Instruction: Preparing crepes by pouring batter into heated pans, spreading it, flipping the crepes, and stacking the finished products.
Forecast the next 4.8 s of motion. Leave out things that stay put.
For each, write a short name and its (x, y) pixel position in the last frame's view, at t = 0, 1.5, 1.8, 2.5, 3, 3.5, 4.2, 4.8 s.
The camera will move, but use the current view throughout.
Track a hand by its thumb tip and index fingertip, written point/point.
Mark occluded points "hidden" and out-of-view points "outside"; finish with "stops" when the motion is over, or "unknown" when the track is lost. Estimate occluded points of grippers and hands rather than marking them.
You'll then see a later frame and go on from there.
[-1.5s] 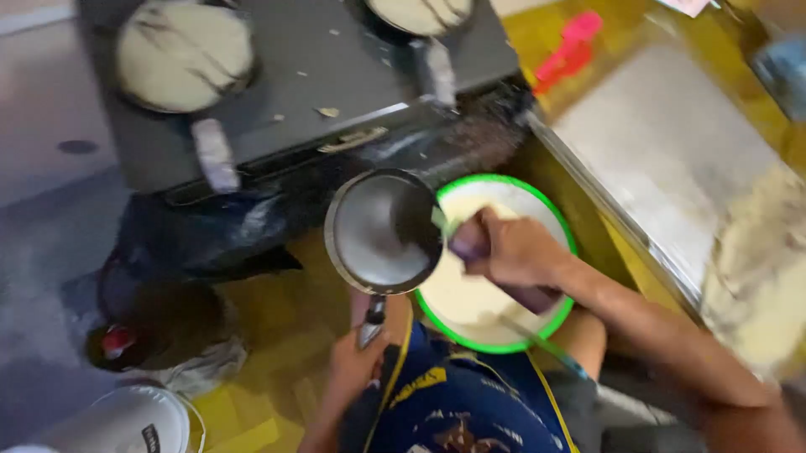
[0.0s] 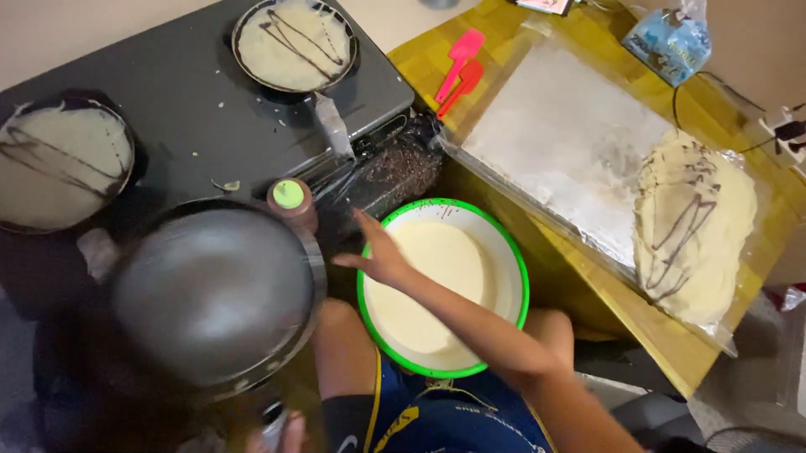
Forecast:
small black frying pan with wrapped handle: (214, 299) (396, 231) (419, 246) (467, 277) (491, 260) (498, 273) (477, 282) (454, 270)
ladle with green handle: hidden (485, 237) (491, 237) (511, 261) (552, 259) (549, 249) (534, 263) (494, 331)
left hand: (296, 418)/(302, 425) (376, 297)/(373, 320) (406, 331)/(411, 347) (440, 318)/(424, 334) (444, 338)/(427, 351) (440, 348)/(435, 360) (430, 351)/(413, 358) (389, 328)/(386, 335)
right hand: (336, 262)/(353, 209) (562, 297)/(548, 269) (574, 303)/(558, 272) (564, 331)/(565, 301) (599, 349)/(603, 315) (591, 328)/(604, 302) (577, 338)/(584, 310) (526, 361)/(507, 342)

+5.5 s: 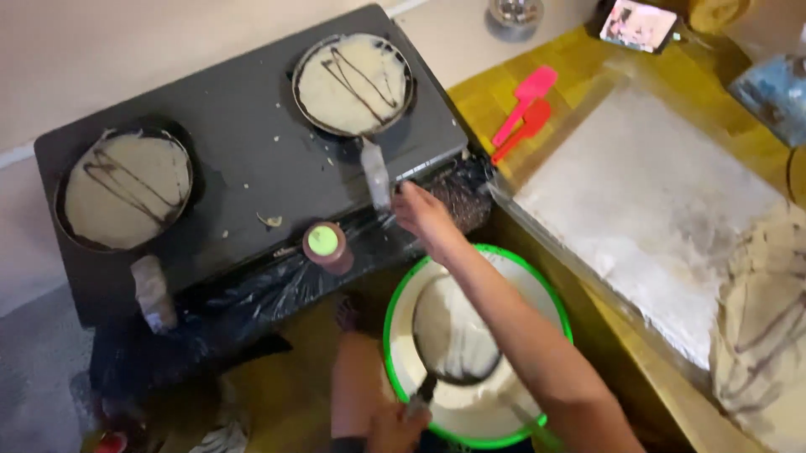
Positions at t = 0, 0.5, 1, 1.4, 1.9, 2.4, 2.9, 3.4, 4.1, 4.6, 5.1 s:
small black frying pan with wrapped handle: (456, 330) (367, 95) (349, 97) stops
small black frying pan with wrapped handle: (353, 84) (522, 70) (725, 317) (789, 338) outside (422, 187) (205, 316) (438, 343) (413, 296) (393, 259) (373, 221)
squeeze bottle of chocolate sauce with green cap: (329, 248) (329, 248) (329, 248) (329, 248) (329, 248) (329, 248) (325, 244) (499, 388) (524, 321) (350, 256) (350, 256)
red silicone spatula: (524, 128) (524, 128) (524, 128) (524, 128) (524, 128) (524, 128) (524, 128) (524, 128) (524, 128) (524, 128) (549, 115)
left hand: (427, 415)/(420, 422) (384, 176)/(389, 192) (346, 190)/(399, 203) (424, 341)/(448, 373) (490, 389)/(489, 417) (492, 385)/(484, 353) (265, 442)/(264, 445) (407, 436)/(396, 452) (392, 412)/(387, 414) unknown
right hand: (406, 185)/(395, 188) (557, 197)/(527, 183) outside (765, 451)/outside outside (486, 347)/(457, 359) (303, 267)/(336, 223) (492, 417)/(489, 347) (499, 336)/(541, 279) (403, 262)/(405, 235) (515, 129)/(528, 127)

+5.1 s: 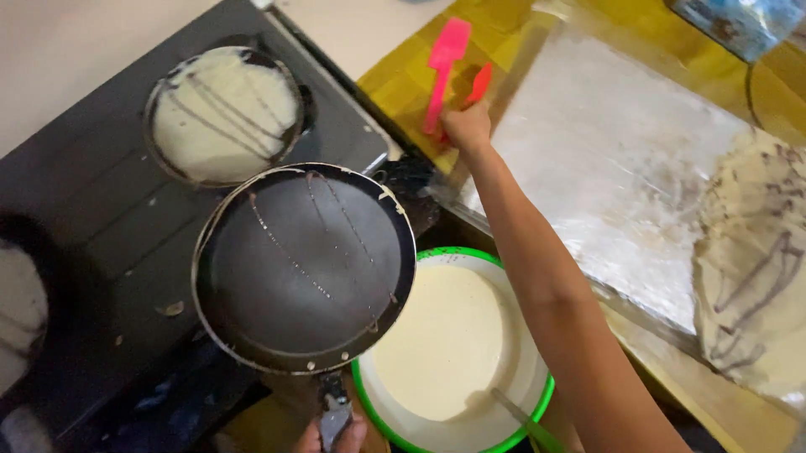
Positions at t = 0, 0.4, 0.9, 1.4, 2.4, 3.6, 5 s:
small black frying pan with wrapped handle: (304, 268) (485, 294) outside outside (408, 375) (452, 368) (509, 398)
ladle with green handle: (526, 422) (526, 422) (526, 422) (526, 422) (526, 422) (525, 440) (537, 391)
red silicone spatula: (476, 91) (650, 259) outside outside (447, 122) stops
left hand: (356, 418)/(356, 415) (454, 426)/(445, 440) outside outside outside (417, 446)/outside outside
right hand: (442, 115)/(457, 108) (642, 336)/(640, 299) outside outside (455, 246)/(463, 218) outside outside/(606, 425)

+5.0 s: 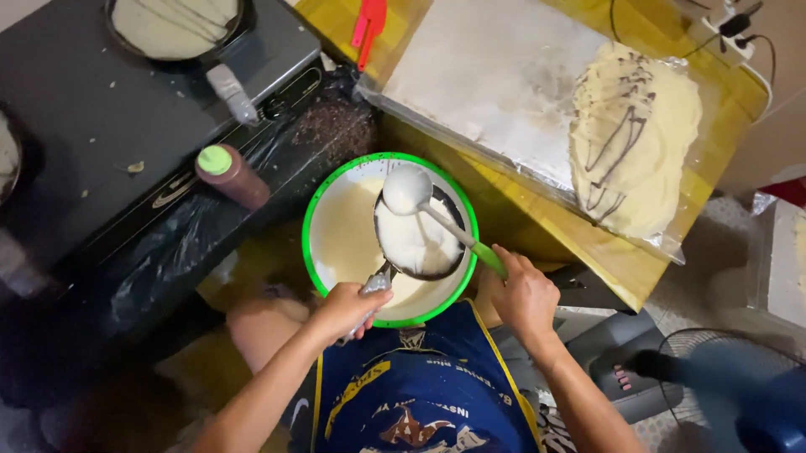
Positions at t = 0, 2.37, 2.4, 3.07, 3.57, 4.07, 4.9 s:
small black frying pan with wrapped handle: (419, 232) (361, 202) (360, 201) outside hidden hidden outside
small black frying pan with wrapped handle: (8, 154) outside outside (375, 131) (661, 146) (644, 125) (117, 317)
ladle with green handle: (438, 216) hidden hidden (459, 301) stops
right hand: (498, 275)/(496, 245) outside outside (454, 241)/(425, 230) (605, 262)/(620, 254) (642, 229)/(668, 203) (210, 209)/(238, 153)

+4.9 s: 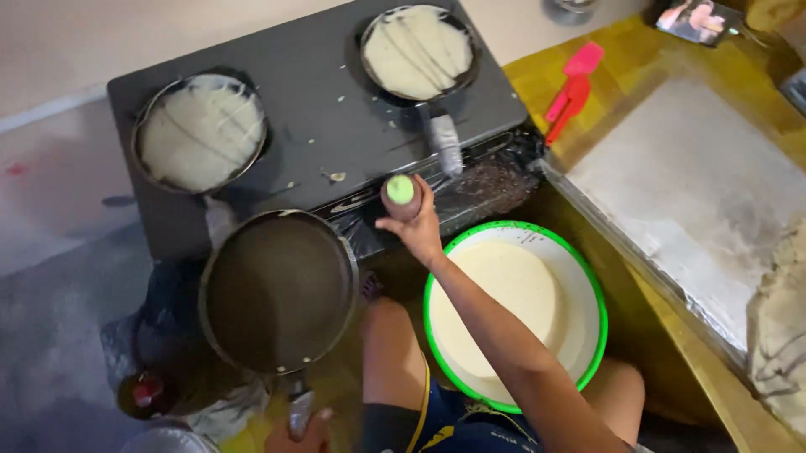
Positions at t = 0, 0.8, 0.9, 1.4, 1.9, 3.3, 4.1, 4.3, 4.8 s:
small black frying pan with wrapped handle: (278, 292) (527, 322) (530, 325) (314, 272) (359, 291) (476, 253) (539, 304) (536, 318) (550, 314)
squeeze bottle of chocolate sauce with green cap: (403, 201) (601, 360) (611, 369) (442, 227) (373, 210) stops
ladle with green handle: (568, 400) (568, 400) (568, 400) (568, 400) hidden (573, 286) (577, 310) (573, 315) (610, 314)
left hand: (332, 410)/(322, 439) (494, 413)/(475, 422) (494, 416)/(477, 424) (349, 395)/(336, 409) (390, 419)/(369, 420) (457, 322)/(441, 346) (513, 350)/(493, 369) (513, 378)/(490, 388) (504, 397)/(492, 405)
right hand: (381, 224)/(419, 181) (582, 380)/(600, 340) (592, 386)/(614, 356) (417, 255)/(429, 213) (461, 290)/(476, 261) (636, 372)/(645, 340) (644, 406)/(650, 367) (624, 397)/(638, 373) (657, 404)/(676, 384)

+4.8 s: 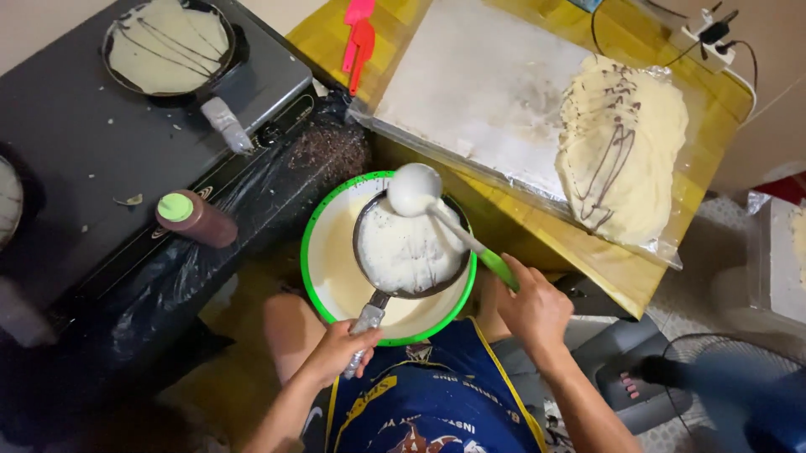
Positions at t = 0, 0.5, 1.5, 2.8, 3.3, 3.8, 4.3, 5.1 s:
small black frying pan with wrapped handle: (169, 47) (169, 47) (169, 47) (614, 177) (633, 161) (326, 139) (100, 351) (409, 266)
small black frying pan with wrapped handle: (411, 243) (385, 243) (366, 235) (180, 51) (180, 51) (180, 51) (180, 51) hidden
squeeze bottle of chocolate sauce with green cap: (198, 220) (198, 220) (198, 220) (198, 220) (198, 220) (198, 220) (198, 211) (487, 271)
ladle with green handle: (447, 220) (456, 222) (466, 307) stops
left hand: (380, 331)/(373, 343) (362, 322)/(351, 334) (320, 318)/(312, 325) (226, 174)/(294, 189) (354, 278)/(380, 303) (427, 288)/(411, 259) (217, 437)/outside (401, 350)/(394, 369)
right hand: (496, 275)/(509, 253) (496, 284)/(505, 264) (454, 269)/(466, 254) (594, 290)/(599, 291) (644, 260)/(662, 236) (414, 263)/(395, 274) (179, 240)/(206, 196) (468, 294)/(477, 248)

